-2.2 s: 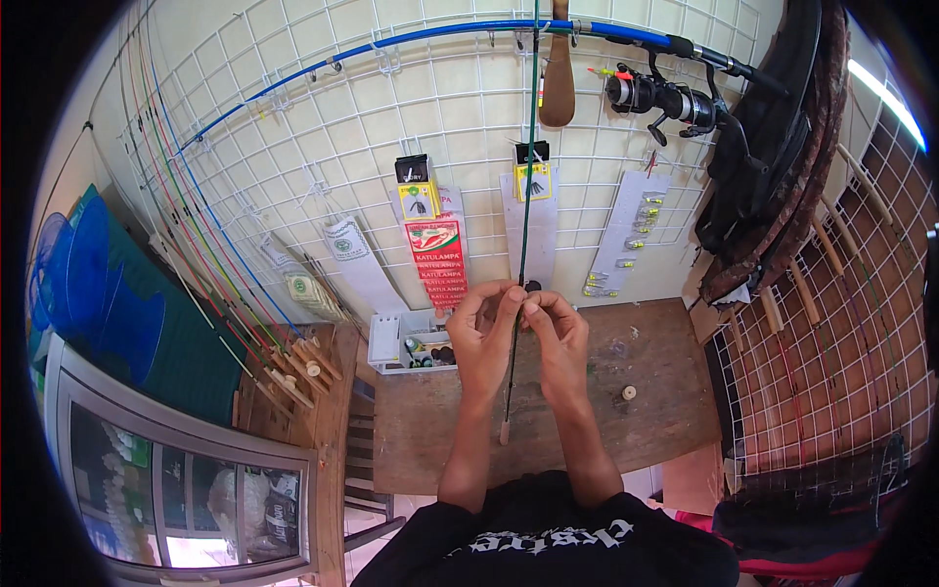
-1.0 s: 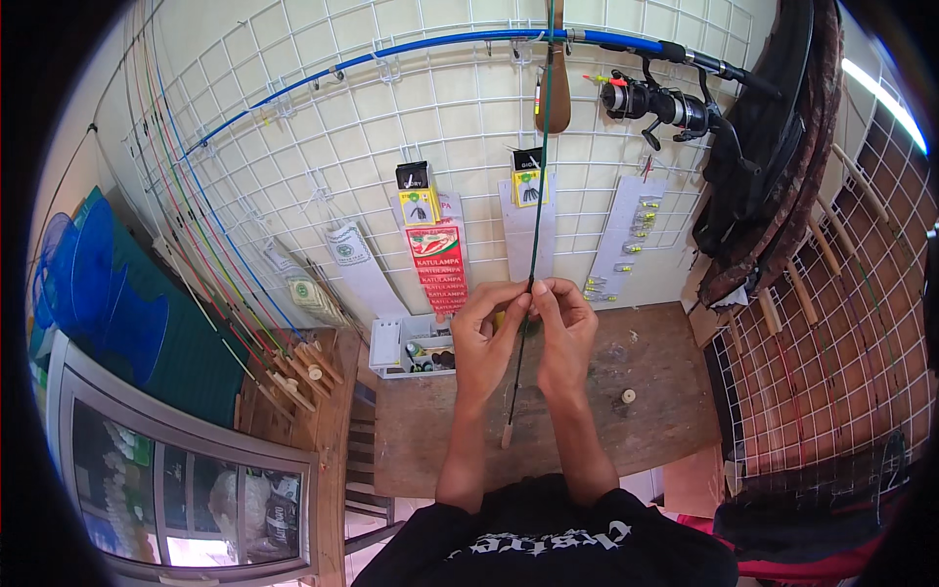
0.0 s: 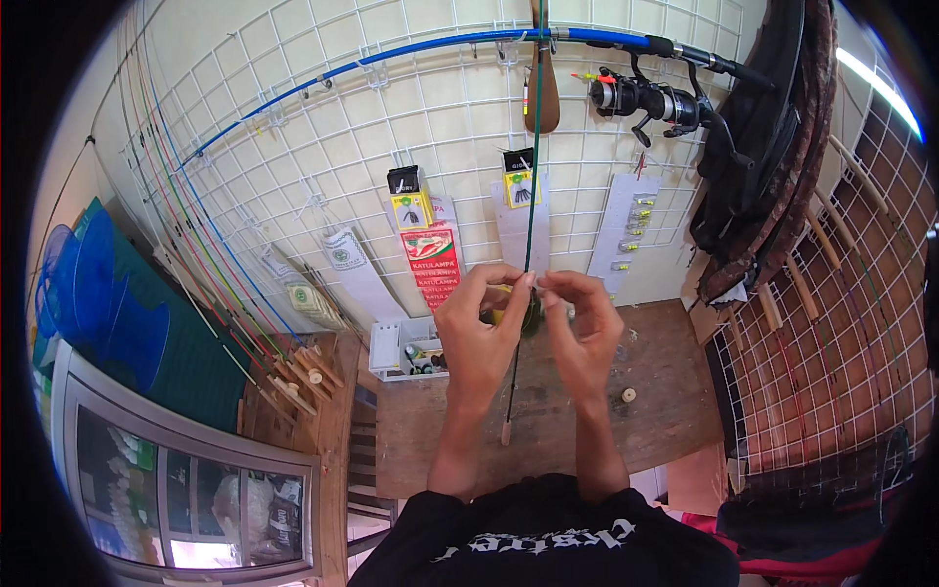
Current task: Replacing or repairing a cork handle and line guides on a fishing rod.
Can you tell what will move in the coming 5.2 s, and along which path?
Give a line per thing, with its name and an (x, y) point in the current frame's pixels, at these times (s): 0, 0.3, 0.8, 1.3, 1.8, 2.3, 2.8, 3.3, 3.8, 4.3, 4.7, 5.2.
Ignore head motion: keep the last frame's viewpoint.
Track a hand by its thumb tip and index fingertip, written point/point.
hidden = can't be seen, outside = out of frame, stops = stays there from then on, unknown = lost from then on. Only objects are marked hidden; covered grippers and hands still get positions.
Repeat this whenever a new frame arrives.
thin green fishing rod with cork handle: (528, 264) (526, 263) (522, 263) (535, 261) (547, 272) (548, 327) (518, 364) (536, 388) (552, 393) stops
left hand: (526, 280)/(517, 275) (527, 281)/(519, 275) (525, 282)/(516, 275) (535, 275)/(533, 269) (539, 291)/(539, 283) (521, 342)/(529, 328) (490, 384)/(502, 369) (504, 409)/(506, 399) (500, 413)/(501, 407) stops
right hand: (549, 294)/(555, 277) (541, 281)/(547, 268) (539, 271)/(545, 264) (587, 209)/(584, 208) (597, 267)/(596, 251) (611, 305)/(611, 296) (607, 354)/(604, 346) (588, 408)/(588, 393) (610, 382)/(611, 376) (617, 378)/(624, 372) (620, 375)/(625, 367) (629, 373)/(631, 368)

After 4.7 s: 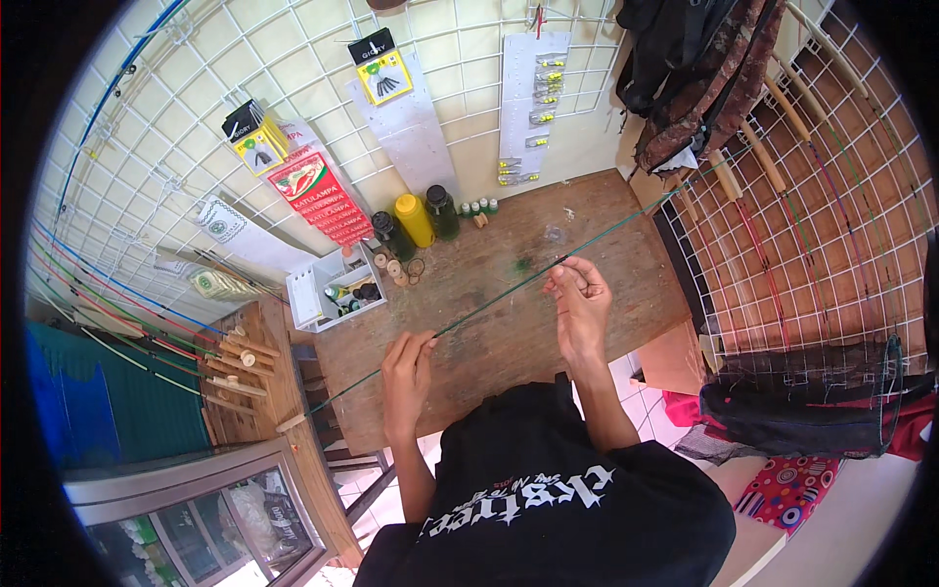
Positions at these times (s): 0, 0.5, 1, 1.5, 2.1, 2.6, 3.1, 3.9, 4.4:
thin green fishing rod with cork handle: (487, 304) (488, 304) (496, 304) (509, 296) (559, 263) (614, 236) stops
left hand: (428, 346)/(429, 337) (430, 345)/(431, 337) (433, 346)/(434, 338) (436, 346)/(436, 342) (580, 262)/(571, 222) (640, 227)/(637, 214) (635, 228)/(632, 216) stops
right hand: (559, 271)/(563, 261) (568, 268)/(570, 261) (602, 250)/(597, 246) (657, 208)/(652, 203) (658, 207)/(653, 203) (674, 206)/(667, 201) (673, 210)/(673, 198) stops

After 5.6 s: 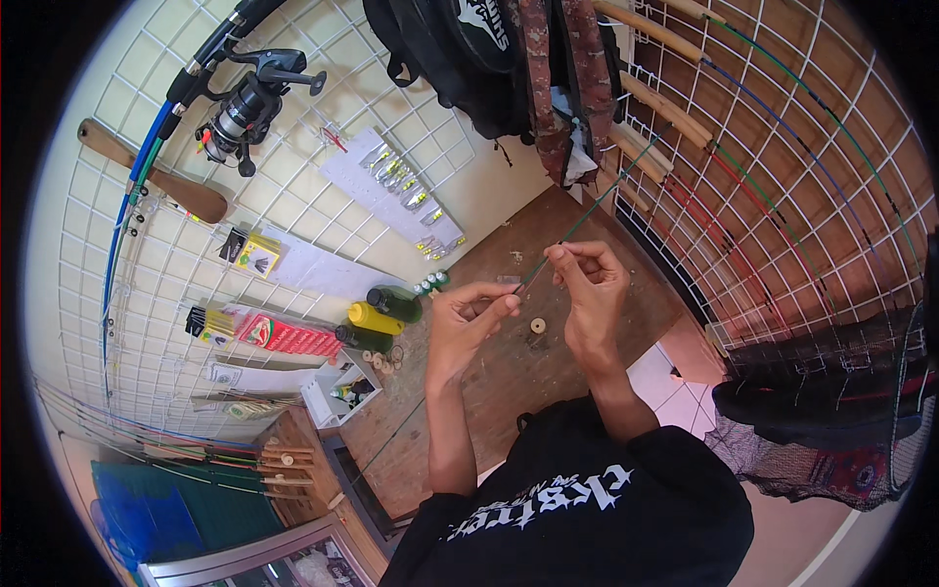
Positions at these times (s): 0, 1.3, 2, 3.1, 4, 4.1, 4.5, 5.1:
right hand: (553, 251)/(560, 248) (579, 236)/(571, 232) (543, 267)/(529, 251) unknown

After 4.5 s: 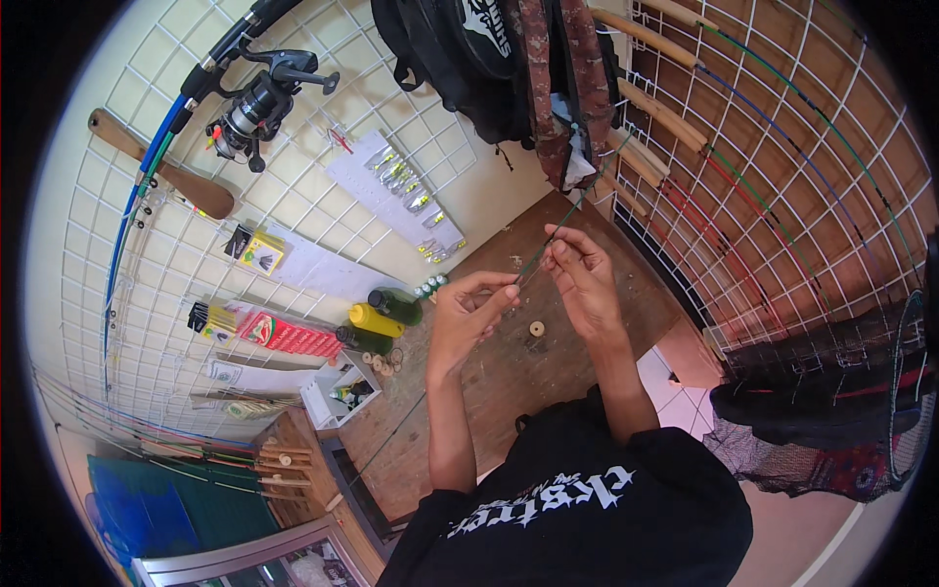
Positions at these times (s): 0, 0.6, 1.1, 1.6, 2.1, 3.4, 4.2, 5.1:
right hand: (556, 245)/(551, 233) (563, 242)/(556, 232) (610, 183)/(599, 179) (635, 145)/(625, 139) (642, 141)/(629, 134) (644, 143)/(631, 139) (654, 138)/(644, 129) (688, 136)/(683, 131)

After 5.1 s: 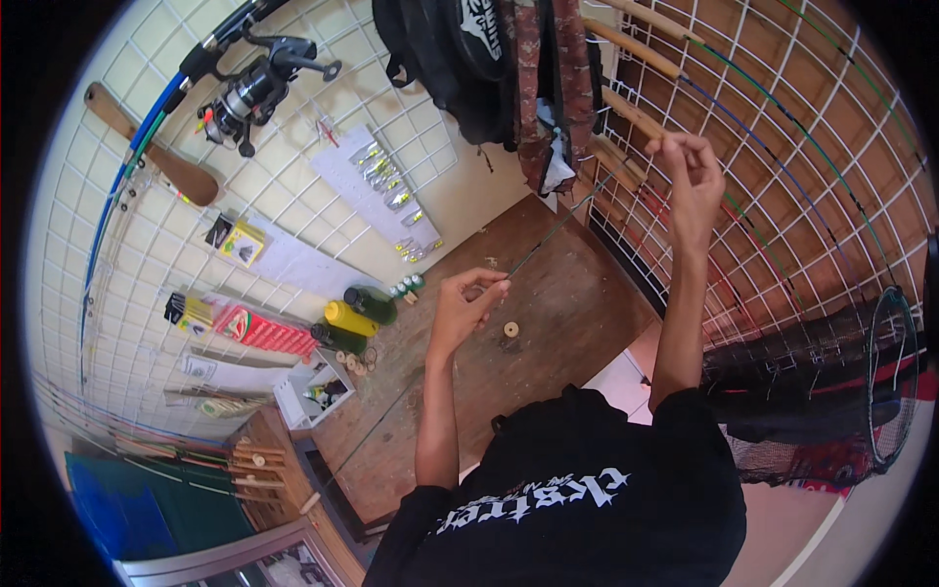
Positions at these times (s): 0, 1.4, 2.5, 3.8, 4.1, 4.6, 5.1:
thin green fishing rod with cork handle: (487, 296) (433, 420) (423, 413) (412, 401) (408, 404) stops
left hand: (505, 285)/(504, 281) (382, 465)/(380, 476) (421, 463)/(431, 460) (384, 461)/(370, 463) (367, 440)/(360, 437) (419, 419)/(423, 415) (395, 465)/(391, 458)
right hand: (669, 143)/(665, 138) (573, 302)/(574, 298) (562, 280)/(561, 277) (549, 265)/(547, 262) stops

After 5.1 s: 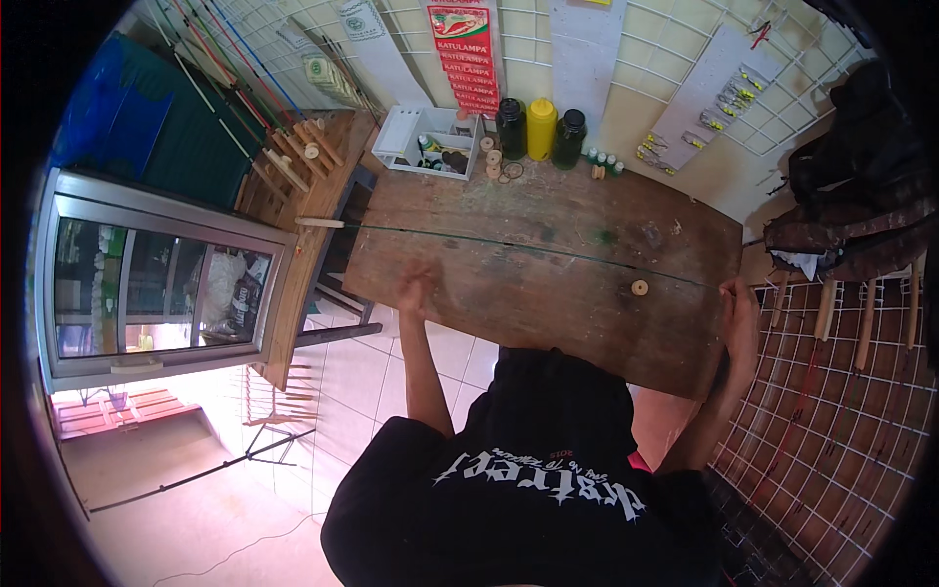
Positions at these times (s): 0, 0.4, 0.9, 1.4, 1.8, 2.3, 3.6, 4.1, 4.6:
thin green fishing rod with cork handle: (511, 245) (512, 242) (493, 240) (462, 244) (459, 230) (456, 219) (441, 219) stops
left hand: (428, 267)/(427, 257) (395, 217)/(394, 215) (377, 212)/(371, 213) (361, 228)/(356, 227) (385, 248)/(387, 247) (424, 262)/(443, 267) (519, 294)/(519, 310) (451, 291)/(463, 299) (452, 266)/(460, 278)
right hand: (730, 294)/(730, 290) (724, 299)/(726, 295) (703, 292)/(704, 290) (620, 271)/(623, 268) (610, 255)/(613, 253) (601, 236)/(604, 233) (580, 236)/(582, 233) (578, 240)/(579, 236) (587, 243)/(588, 239)

